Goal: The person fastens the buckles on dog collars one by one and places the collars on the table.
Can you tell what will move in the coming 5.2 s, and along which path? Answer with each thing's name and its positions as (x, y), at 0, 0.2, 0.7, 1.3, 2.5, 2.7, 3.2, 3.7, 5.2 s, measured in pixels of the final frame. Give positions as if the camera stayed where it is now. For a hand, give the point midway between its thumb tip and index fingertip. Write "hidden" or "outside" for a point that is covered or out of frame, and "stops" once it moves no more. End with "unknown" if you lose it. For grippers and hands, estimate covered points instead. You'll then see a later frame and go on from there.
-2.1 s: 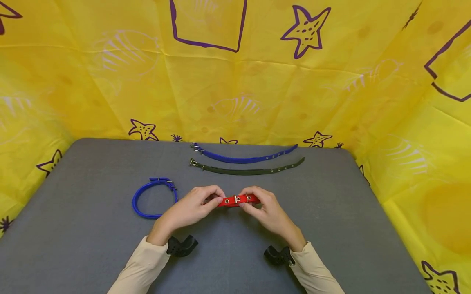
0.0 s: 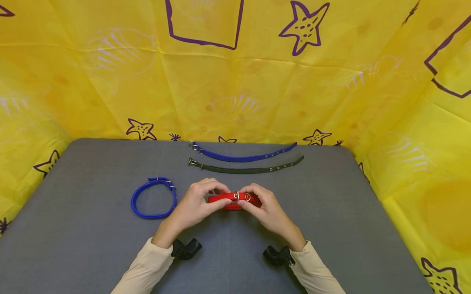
red dog collar: (234, 202) (235, 201) (237, 201) (236, 203) (234, 209) (233, 211) (232, 213) (232, 214) (242, 214)

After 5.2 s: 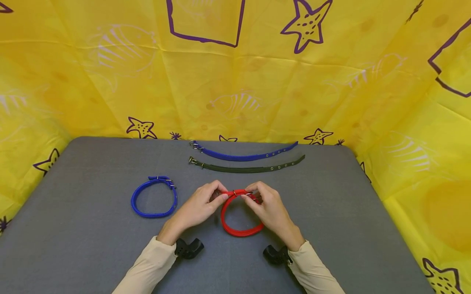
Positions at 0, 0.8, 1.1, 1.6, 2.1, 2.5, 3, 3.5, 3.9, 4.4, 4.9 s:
red dog collar: (242, 214) (227, 211) (220, 203) (208, 201) (202, 198) stops
dark green dog collar: (247, 170) (247, 170) (247, 170) (247, 170) (247, 170) (247, 170) (247, 170) (246, 170) (247, 173) (248, 176) (251, 189)
left hand: (225, 199) (220, 196) (210, 190) (200, 186) (192, 182) (189, 170) (191, 160) (192, 162) (191, 166) (190, 165) (195, 162)
right hand: (242, 196) (236, 199) (240, 198) (252, 190) (263, 185) (275, 175) (285, 167) (291, 165) (293, 169) (296, 171) (299, 173)

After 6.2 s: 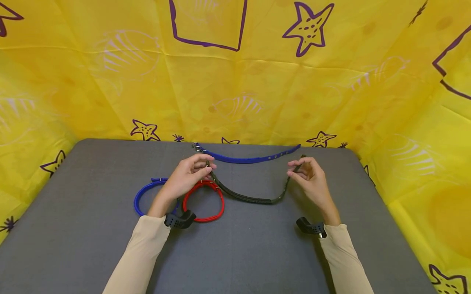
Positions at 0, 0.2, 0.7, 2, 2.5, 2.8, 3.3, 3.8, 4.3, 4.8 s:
left hand: (210, 165) (211, 166) (217, 172) (234, 187) (238, 188) (239, 189) (243, 192) (245, 194) (240, 193) (236, 192)
right hand: (291, 170) (289, 172) (281, 173) (255, 188) (254, 189) (252, 190) (250, 193) (247, 195) (249, 193) (251, 191)

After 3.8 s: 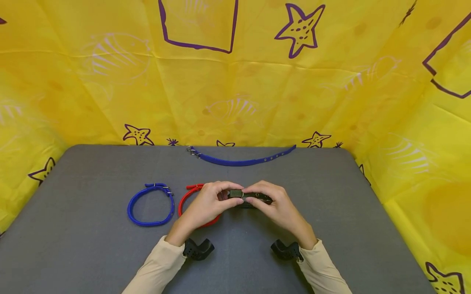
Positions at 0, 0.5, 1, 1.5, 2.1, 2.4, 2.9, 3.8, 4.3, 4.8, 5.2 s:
left hand: (241, 198) (236, 197) (231, 196) (236, 195) (238, 198) (240, 199) (239, 197) (237, 196) (231, 193) (220, 186) (234, 197)
right hand: (242, 199) (245, 197) (247, 194) (248, 194) (246, 197) (248, 196) (246, 196) (245, 198) (248, 194) (250, 191) (245, 197)

